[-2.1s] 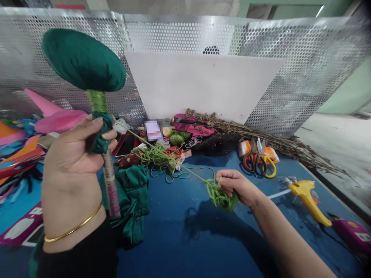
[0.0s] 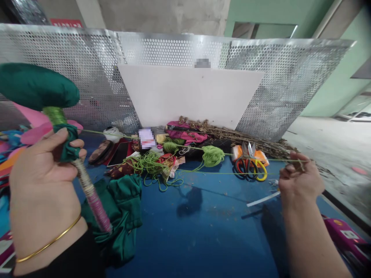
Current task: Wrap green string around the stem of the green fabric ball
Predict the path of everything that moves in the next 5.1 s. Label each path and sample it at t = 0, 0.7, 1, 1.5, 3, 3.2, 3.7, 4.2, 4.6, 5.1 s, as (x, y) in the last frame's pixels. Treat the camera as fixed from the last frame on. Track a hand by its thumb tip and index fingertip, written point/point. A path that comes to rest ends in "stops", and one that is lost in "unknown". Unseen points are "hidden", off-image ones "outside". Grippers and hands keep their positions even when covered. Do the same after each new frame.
green fabric ball on a stick: (55, 117) (93, 115) (109, 117) (85, 115) hidden (180, 147) (189, 153) (199, 160) (198, 158) (202, 161)
bundle of green string: (212, 157) (182, 196) (180, 199) (188, 196) (220, 178) (220, 178) (232, 173) (194, 185) (195, 185) (237, 177)
left hand: (74, 134)/(63, 132) (104, 137)/(95, 134) (116, 136)/(107, 135) (96, 135)/(89, 133) unknown
right hand: (302, 160)/(299, 158) (211, 175)/(210, 173) (179, 187)/(178, 188) (197, 183)/(198, 190) (237, 167)/(241, 167) (207, 170)/(204, 161) (215, 174)/(206, 190) (222, 164)/(219, 185) (220, 161)/(216, 181) (203, 165)/(203, 169)

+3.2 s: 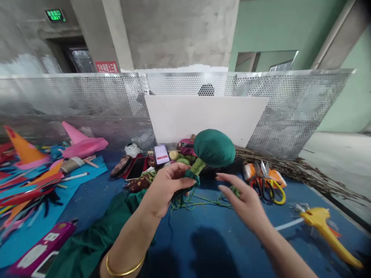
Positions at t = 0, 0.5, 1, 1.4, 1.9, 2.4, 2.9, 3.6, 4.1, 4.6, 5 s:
green fabric ball on a stick: (199, 164) (206, 170) (215, 176) (213, 174) (218, 178) (218, 179) (216, 181) (217, 180) (216, 178) (215, 178) (207, 172)
bundle of green string: (234, 193) (248, 191) (212, 201) (212, 200) (253, 195) (259, 210) (253, 196) (253, 196) (251, 194) (249, 194) (245, 192)
left hand: (200, 183)/(194, 172) (208, 185)/(202, 175) (215, 191)/(207, 180) (212, 187)/(206, 179) (209, 189)/(206, 176) (217, 187)/(212, 185) (216, 188)/(213, 187) (218, 191)/(216, 190) (215, 189)/(215, 193) (215, 188)/(217, 189) (207, 183)/(210, 180)
right hand: (222, 187)/(219, 178) (231, 191)/(224, 206) (238, 182)/(236, 202) (235, 179)/(232, 198) (218, 182)/(218, 186) (217, 181)/(219, 188) (216, 182)/(215, 186) (216, 182)/(218, 192) (215, 182)/(217, 194) (210, 188)/(218, 198) (219, 182)/(214, 192)

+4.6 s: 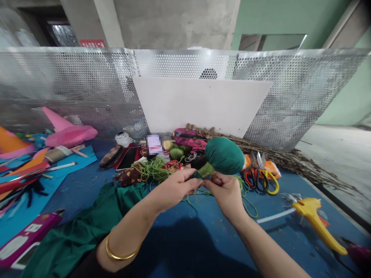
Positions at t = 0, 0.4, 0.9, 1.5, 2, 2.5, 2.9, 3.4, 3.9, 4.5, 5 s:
green fabric ball on a stick: (206, 169) (198, 163) (201, 165) (208, 186) (208, 186) (211, 183) (211, 183) (202, 178) (201, 173) (203, 169) (205, 170)
bundle of green string: (242, 186) (237, 184) (235, 184) (214, 192) (213, 192) (217, 191) (216, 191) (242, 187) (211, 193) (230, 186) (233, 182)
left hand: (205, 181)/(208, 181) (197, 175)/(201, 172) (191, 175)/(192, 167) (196, 188)/(200, 186) (195, 186)/(199, 186) (202, 184)/(205, 184) (202, 185)/(203, 188) (188, 181)/(194, 176) (192, 184)/(193, 175) (197, 182)/(196, 174) (202, 181)/(201, 171)
right hand: (200, 180)/(208, 190) (210, 174)/(205, 184) (201, 193)/(201, 211) (221, 172)/(214, 180) (220, 172)/(222, 188) (219, 175)/(221, 190) (217, 175)/(220, 190) (252, 152)/(253, 165) (207, 179)/(203, 177) (212, 208)/(202, 220) (219, 186)/(216, 206)

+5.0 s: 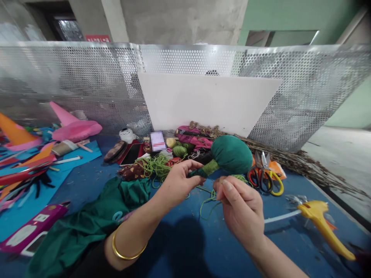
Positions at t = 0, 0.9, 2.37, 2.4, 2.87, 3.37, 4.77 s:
green fabric ball on a stick: (210, 168) (208, 174) (215, 182) (215, 182) (211, 176) (205, 165) (209, 166)
bundle of green string: (239, 181) (215, 196) (216, 196) (216, 196) (252, 187) hidden (239, 184)
left hand: (206, 179)/(205, 169) (196, 180)/(200, 174) (205, 183)/(207, 184) (204, 183)/(207, 184) (195, 178)/(202, 175) (200, 178)/(198, 168) (201, 178)/(203, 169)
right hand: (225, 184)/(221, 204) (218, 179)/(213, 192) (220, 172)/(211, 177) (220, 172)/(211, 178) (257, 152)/(258, 166) unknown

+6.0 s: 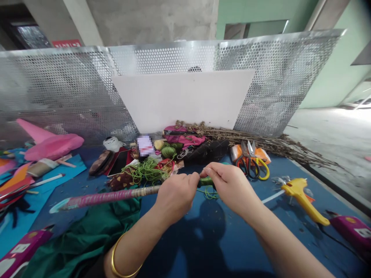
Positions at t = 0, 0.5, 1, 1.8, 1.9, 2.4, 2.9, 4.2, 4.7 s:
green fabric ball on a stick: (203, 181) (207, 180) (204, 179) (205, 178) (206, 178) (205, 178) (205, 179) (201, 173) (189, 160)
bundle of green string: (209, 193) (211, 192) (210, 192) (211, 192) (211, 192) (209, 193) (207, 192) (206, 194) (224, 177)
left hand: (190, 185)/(195, 183) (196, 183)/(199, 183) (191, 182)/(195, 181) (196, 182)/(200, 179) (196, 181)/(200, 179) (193, 181)/(200, 178) (193, 181)/(199, 179) (186, 176)/(193, 174) (174, 169)/(181, 164)
right hand: (208, 169)/(203, 180) (211, 167)/(208, 180) (208, 166)/(206, 179) (209, 166)/(205, 177) (209, 165)/(204, 175) (213, 161)/(210, 159) (213, 160)/(217, 160) (212, 163)/(213, 154) (180, 186)/(183, 168)

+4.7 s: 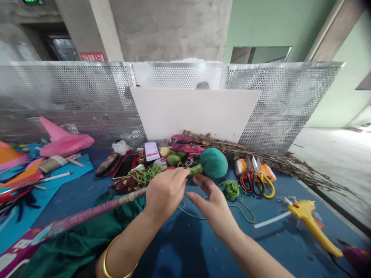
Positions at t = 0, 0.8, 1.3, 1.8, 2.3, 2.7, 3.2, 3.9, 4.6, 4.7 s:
green fabric ball on a stick: (197, 169) (199, 181) (192, 170) (201, 177) (201, 178) (201, 188) (212, 202) (214, 201) (209, 189) (204, 181)
bundle of green string: (231, 189) (227, 200) (232, 188) (231, 188) (230, 190) (209, 209) (215, 213) (218, 214) (221, 203) (228, 200)
left hand: (183, 177)/(189, 172) (193, 192)/(191, 184) (190, 184)/(185, 175) (198, 193)/(199, 182) (192, 189)/(193, 180) (188, 193)/(194, 188) (194, 202)/(199, 204) (202, 201)/(208, 201) (196, 198)/(199, 187) (196, 195)/(195, 182)
right hand: (187, 195)/(191, 177) (220, 174)/(222, 177) (205, 190)/(202, 202) (211, 183)/(211, 207) (201, 188)/(200, 209) (210, 185)/(210, 197) (209, 179)/(215, 191) (210, 178)/(215, 189) (226, 167)/(226, 173) (222, 171)/(222, 177)

